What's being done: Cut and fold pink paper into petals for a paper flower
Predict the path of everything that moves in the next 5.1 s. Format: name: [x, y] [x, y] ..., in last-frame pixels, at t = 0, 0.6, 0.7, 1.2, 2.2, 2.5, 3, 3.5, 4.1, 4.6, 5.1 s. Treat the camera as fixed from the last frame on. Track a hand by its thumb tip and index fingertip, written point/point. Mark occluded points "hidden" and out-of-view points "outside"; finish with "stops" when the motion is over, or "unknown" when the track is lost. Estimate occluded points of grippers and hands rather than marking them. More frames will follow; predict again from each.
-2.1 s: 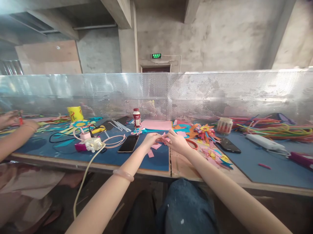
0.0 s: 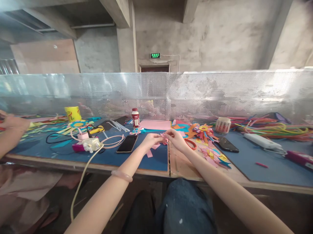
left hand: [166, 138]/[166, 140] [166, 139]/[167, 139] [166, 139]/[166, 139] [165, 140]/[165, 141] [165, 137]/[165, 139] [167, 140]/[166, 140] [161, 135]/[161, 135] stops

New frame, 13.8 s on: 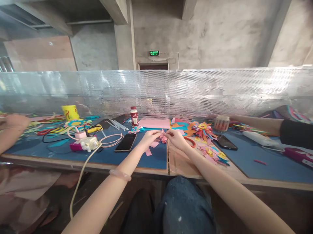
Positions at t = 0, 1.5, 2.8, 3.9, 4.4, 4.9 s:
small folded pink paper petal: [163, 133] [173, 142] [171, 143] [173, 143] [172, 144] [169, 143]
left hand: [162, 133]/[164, 133] [174, 142]/[170, 137] [173, 144]/[169, 142] [175, 145]/[174, 150] [176, 144]/[176, 150] [172, 141]/[173, 148]
right hand: [164, 134]/[165, 137] [182, 140]/[180, 141] [176, 142]/[176, 146] [175, 146]/[175, 150] [177, 145]/[176, 147] [175, 147]/[170, 141]

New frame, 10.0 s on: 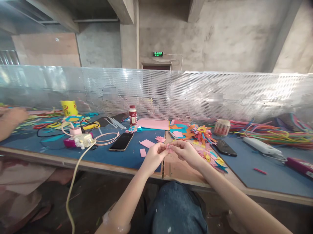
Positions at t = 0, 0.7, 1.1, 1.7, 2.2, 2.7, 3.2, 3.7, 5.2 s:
left hand: [171, 150]/[170, 149] [167, 145]/[166, 147] [165, 144]/[166, 145] [167, 146]/[166, 145] [168, 146]/[166, 147] [167, 146]/[166, 147] [168, 148]/[166, 146] [169, 148]/[165, 143] [169, 148]/[169, 149]

